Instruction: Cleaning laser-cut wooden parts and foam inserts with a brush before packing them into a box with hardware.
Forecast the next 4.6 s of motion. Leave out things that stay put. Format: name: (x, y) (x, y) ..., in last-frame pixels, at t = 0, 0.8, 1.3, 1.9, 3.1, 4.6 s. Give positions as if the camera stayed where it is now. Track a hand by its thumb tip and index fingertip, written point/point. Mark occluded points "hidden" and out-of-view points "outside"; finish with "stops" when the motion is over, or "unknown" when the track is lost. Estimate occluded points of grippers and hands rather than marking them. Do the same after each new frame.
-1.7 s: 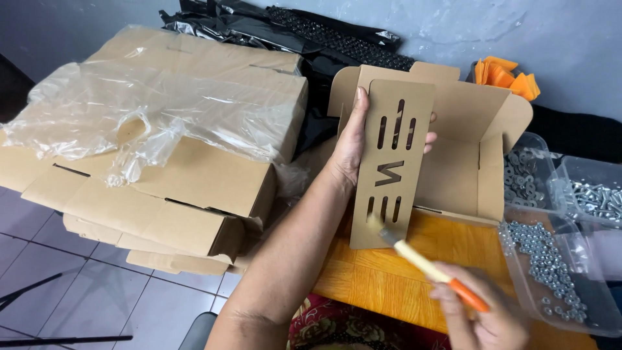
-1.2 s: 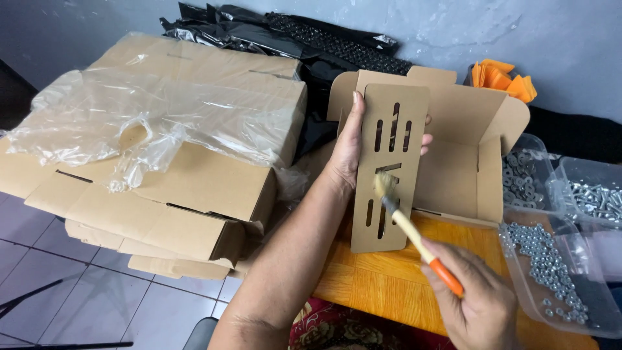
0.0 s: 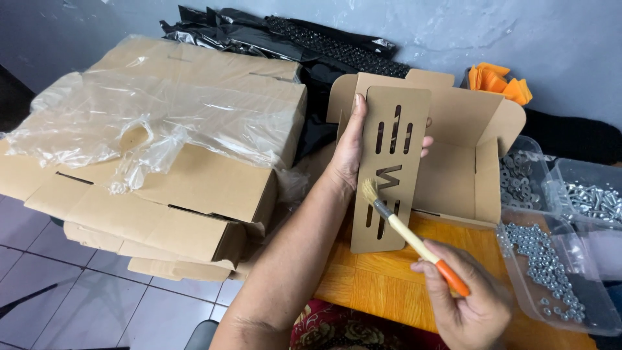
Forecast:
paintbrush with orange-tipped handle: (408, 235) (402, 258) (400, 249) (422, 219) (422, 251) (441, 144)
right hand: (426, 271)/(433, 247) (420, 279)/(415, 264) (416, 271)/(413, 254) (440, 254)/(444, 236) (439, 271)/(436, 258) (462, 153)/(457, 146)

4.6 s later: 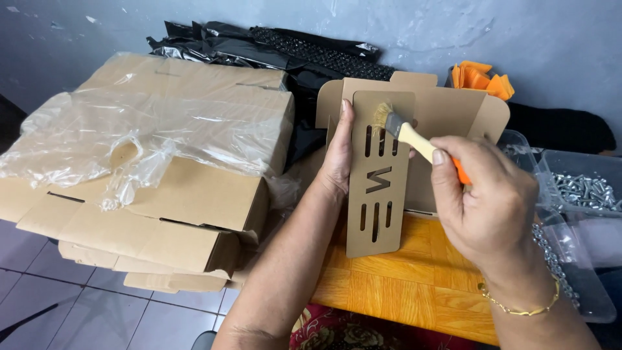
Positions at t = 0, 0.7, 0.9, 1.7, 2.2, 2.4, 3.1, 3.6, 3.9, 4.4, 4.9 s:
paintbrush with orange-tipped handle: (420, 143) (431, 167) (398, 171) (400, 165) (393, 173) (410, 170) (412, 188) (438, 197) (462, 150) (429, 196) (399, 223)
right hand: (440, 150)/(436, 143) (462, 171)/(454, 166) (424, 184)/(418, 178) (420, 178)/(417, 168) (416, 188)/(413, 181) (437, 177)/(432, 171) (437, 200)/(431, 191) (456, 205)/(452, 197) (479, 164)/(479, 156) (429, 219)/(430, 205) (395, 264)/(401, 236)

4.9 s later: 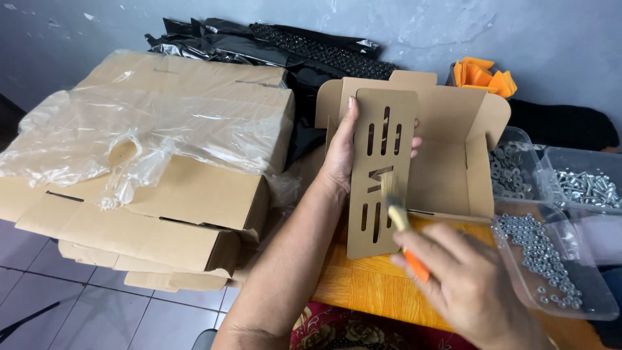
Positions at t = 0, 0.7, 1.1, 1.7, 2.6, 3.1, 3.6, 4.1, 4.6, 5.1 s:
slotted laser-cut plate with N cutout: (381, 174) (381, 176) (380, 178) (374, 171) (377, 176) (395, 188) (463, 174) (404, 170) (401, 176) (399, 199)
paintbrush with orange-tipped handle: (401, 222) (418, 259) (456, 244) (566, 290) (567, 270) (579, 280) (579, 280) hidden hidden hidden
left hand: (351, 100)/(409, 117) (351, 102)/(409, 118) (343, 100)/(401, 112) (319, 99)/(384, 106) (321, 106)/(383, 116) (331, 116)/(374, 121) (394, 155)/(366, 151) (361, 169)/(333, 152) (364, 179)/(343, 131) (360, 208)/(338, 154)
right hand: (397, 263)/(403, 234) (432, 293)/(427, 273) (463, 281)/(467, 256) (596, 323)/(584, 300) (523, 294)/(552, 274) (454, 269)/(457, 255) (567, 220)/(579, 218) (472, 193)/(492, 152) (458, 185)/(469, 162) (454, 205)/(459, 180)

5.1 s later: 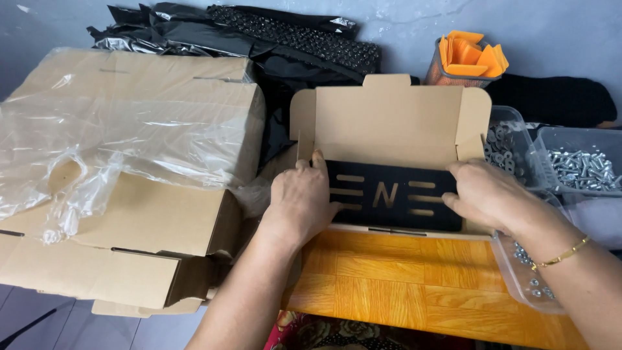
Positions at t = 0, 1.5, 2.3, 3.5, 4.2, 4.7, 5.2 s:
slotted laser-cut plate with N cutout: (385, 194) (384, 216) (390, 215) (391, 214) (386, 215) (392, 221) (385, 198)
open cardboard mailer box: (387, 159) (387, 159) (387, 159) (387, 159) (393, 183) (397, 187) (390, 164)
left hand: (343, 208)/(315, 150) (373, 223)/(357, 190) (404, 219)/(384, 208) (411, 221)/(378, 216) (331, 179)/(295, 136) (310, 182)/(312, 165) (300, 161)/(304, 149)
right hand: (443, 197)/(449, 168) (467, 205)/(429, 194) (432, 224)/(430, 216) (433, 217)/(429, 212) (464, 168)/(471, 165) (472, 168)/(478, 150) (485, 149)/(494, 142)

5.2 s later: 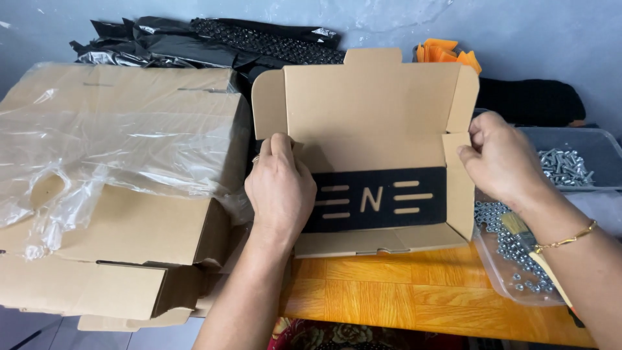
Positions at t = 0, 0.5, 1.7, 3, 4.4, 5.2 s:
slotted laser-cut plate with N cutout: (370, 199) (372, 188) (370, 165) stops
open cardboard mailer box: (367, 163) (371, 151) (374, 126) (370, 135) stops
black foam insert: (525, 101) (525, 101) (525, 101) (542, 96) (551, 60) (494, 153)
left hand: (286, 165)/(289, 154) (299, 139)/(305, 133) (292, 170)/(285, 139) (357, 168)/(352, 153) (360, 176)/(355, 157) (378, 173)/(390, 187)
right hand: (463, 148)/(471, 141) (461, 135)/(470, 125) (439, 136)/(449, 128) (462, 105)/(475, 103) (579, 50)/(582, 51) (489, 188)/(493, 186)

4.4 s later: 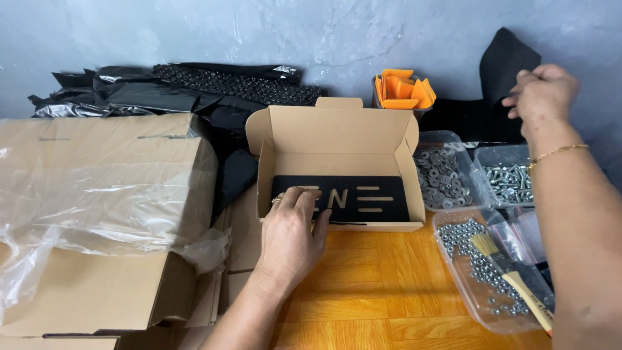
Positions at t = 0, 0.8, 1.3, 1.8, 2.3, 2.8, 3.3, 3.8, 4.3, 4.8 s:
paintbrush with orange-tipped handle: (513, 279) (513, 279) (513, 279) (513, 279) (513, 279) (513, 279) (513, 279) (512, 290) (533, 297) (536, 292)
black foam insert: (501, 83) (446, 187) (433, 198) (431, 194) (416, 234) (360, 275) (350, 268) (353, 268) (355, 270) (355, 276)
left hand: (324, 213)/(318, 194) (337, 212)/(354, 221) (379, 206)/(371, 206) (379, 209)/(369, 194) (322, 241)/(330, 204) (269, 274)/(279, 254) (286, 268)/(277, 244) (277, 266)/(273, 240) (276, 253)/(281, 245) (329, 272)/(320, 255)
right hand: (524, 73)/(526, 75) (446, 219)/(450, 217) (403, 237)/(407, 228) (426, 265)/(438, 235) (422, 246)/(426, 216) (387, 296)/(393, 256) (410, 305)/(408, 254) (518, 317)/(518, 284) (557, 323)/(544, 284) (561, 298)/(562, 284)

